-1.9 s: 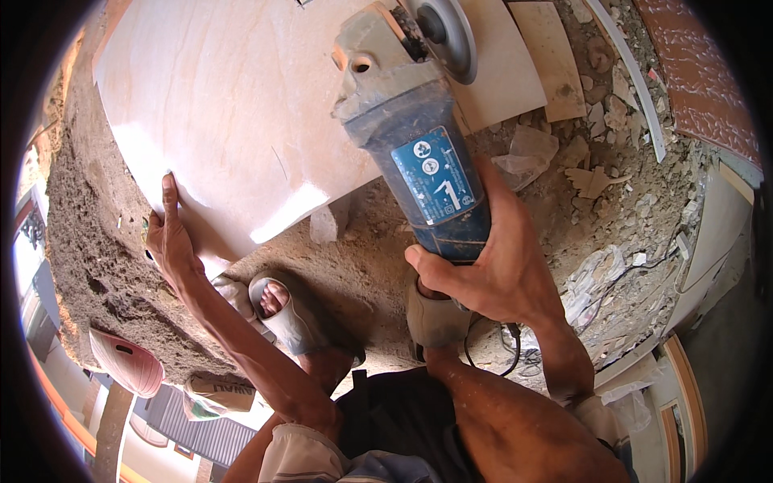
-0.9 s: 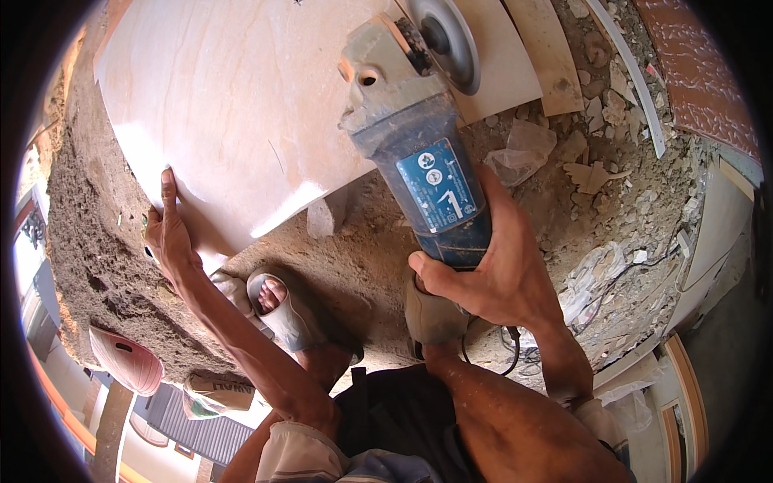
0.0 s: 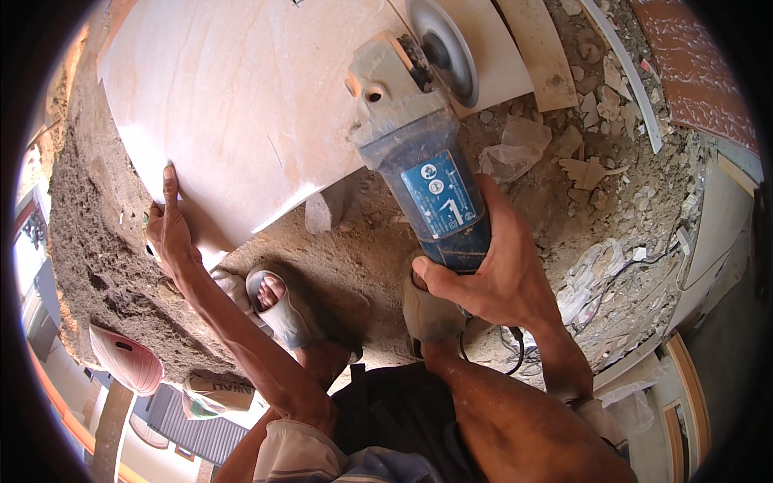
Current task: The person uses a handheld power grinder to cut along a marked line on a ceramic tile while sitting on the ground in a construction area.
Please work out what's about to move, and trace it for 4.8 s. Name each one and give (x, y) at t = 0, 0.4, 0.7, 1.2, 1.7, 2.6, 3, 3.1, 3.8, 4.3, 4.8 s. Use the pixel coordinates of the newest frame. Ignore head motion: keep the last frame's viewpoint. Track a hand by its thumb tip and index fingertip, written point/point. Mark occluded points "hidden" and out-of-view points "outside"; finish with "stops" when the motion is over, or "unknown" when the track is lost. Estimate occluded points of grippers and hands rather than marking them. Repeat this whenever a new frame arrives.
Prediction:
blue angle grinder: (422, 150) (424, 158) (427, 165) (433, 175) (439, 186) (448, 206) (440, 190) (436, 186) (424, 146) (418, 128) (411, 116)
left hand: (172, 171)/(174, 194) (171, 172)/(174, 194) (171, 171)/(176, 192) (171, 166)/(175, 199) (172, 165)/(177, 193) (175, 165)/(173, 196) (177, 164)/(170, 200) (175, 165)/(171, 200) (179, 173)/(186, 207) stops
right hand: (423, 260)/(448, 200) (426, 267)/(450, 205) (429, 271)/(454, 210) (434, 278)/(459, 218) (438, 284)/(462, 226) (447, 296)/(467, 241) (441, 284)/(462, 226) (438, 281)/(459, 221) (418, 248)/(442, 183) (408, 234)/(434, 165) (400, 220)/(425, 149)

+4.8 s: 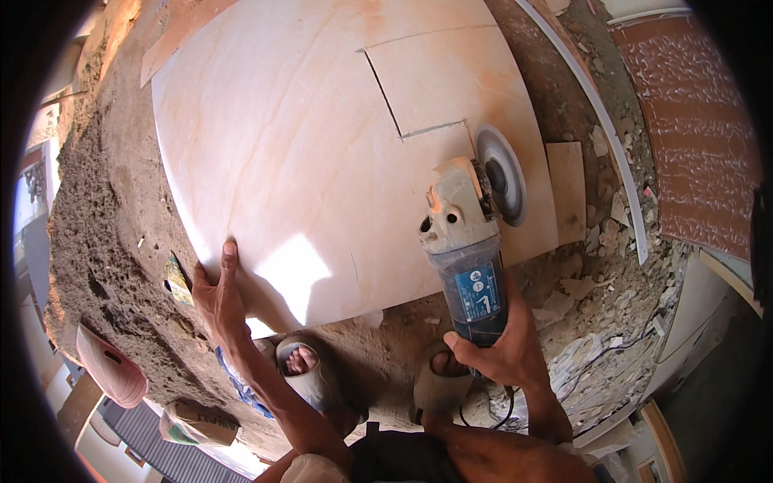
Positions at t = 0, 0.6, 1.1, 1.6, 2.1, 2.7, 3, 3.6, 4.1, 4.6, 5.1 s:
blue angle grinder: (467, 256) (465, 243) (464, 243) (464, 242) (462, 237) (457, 230) (457, 235) (458, 241) stops
right hand: (450, 338)/(471, 282) (445, 326)/(470, 270) (443, 325)/(470, 268) (442, 324)/(469, 270) (442, 320)/(468, 265) (438, 317)/(462, 261) (442, 323)/(464, 266) (445, 329)/(467, 272) stops

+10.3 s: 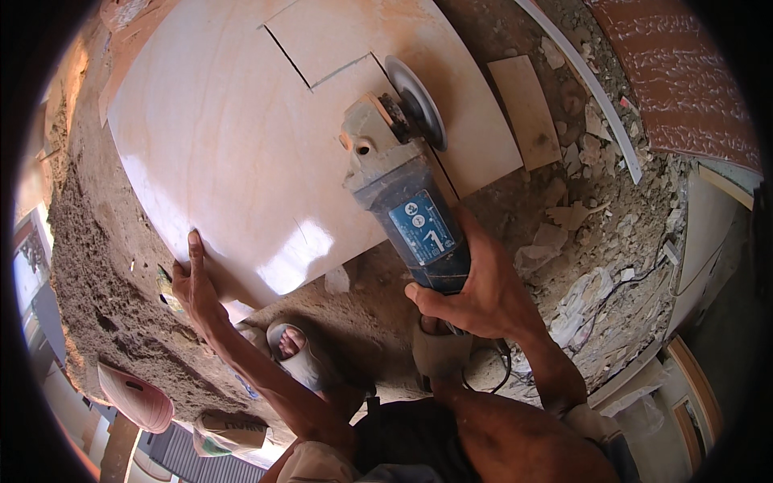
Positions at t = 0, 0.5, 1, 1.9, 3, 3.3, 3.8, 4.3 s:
blue angle grinder: (401, 191) (404, 195) (410, 205) (413, 214) (426, 235) stops
right hand: (414, 292)/(430, 230) (419, 291)/(436, 237) (423, 301)/(438, 243) (428, 308)/(442, 253) (436, 327)/(451, 267) stops

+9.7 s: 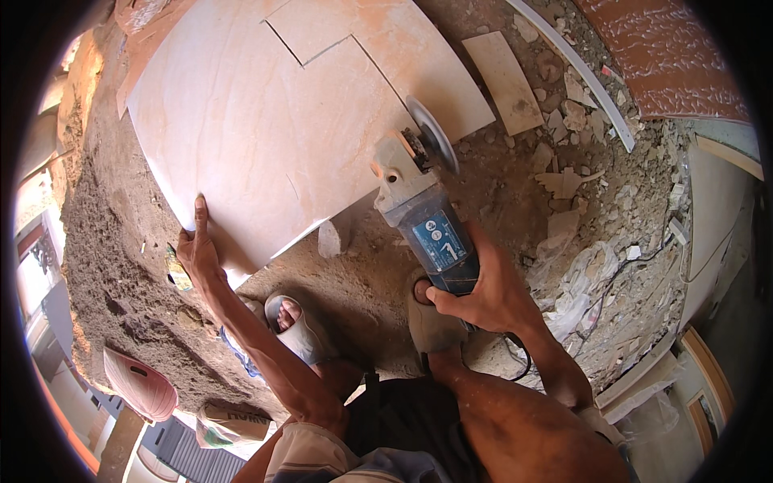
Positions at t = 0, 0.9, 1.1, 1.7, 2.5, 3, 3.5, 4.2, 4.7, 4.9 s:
blue angle grinder: (422, 210) (534, 194) (585, 169) (587, 129) (473, 111) (426, 161) (301, 207) (286, 209) (296, 213) (294, 210)
large cream marbled ceramic tile: (284, 93) (285, 87) (283, 94) (286, 100) (269, 99) (258, 97) (259, 108) (217, 152) stops
left hand: (203, 197)/(203, 224) (195, 191)/(210, 220) (175, 175)/(187, 205) (154, 96)/(158, 119) (163, 173)/(165, 190) (174, 180)/(193, 177) (175, 183)/(198, 183) (251, 228)/(263, 222) (273, 231)/(285, 220) (272, 230)/(284, 219)
right hand: (435, 289)/(448, 241) (510, 302)/(527, 233) (551, 274)/(569, 208) (555, 236)/(577, 173) (461, 243)/(479, 170) (431, 271)/(439, 201) (327, 292)/(331, 231) (328, 295)/(329, 228) (336, 297)/(337, 227) (337, 296)/(336, 226)

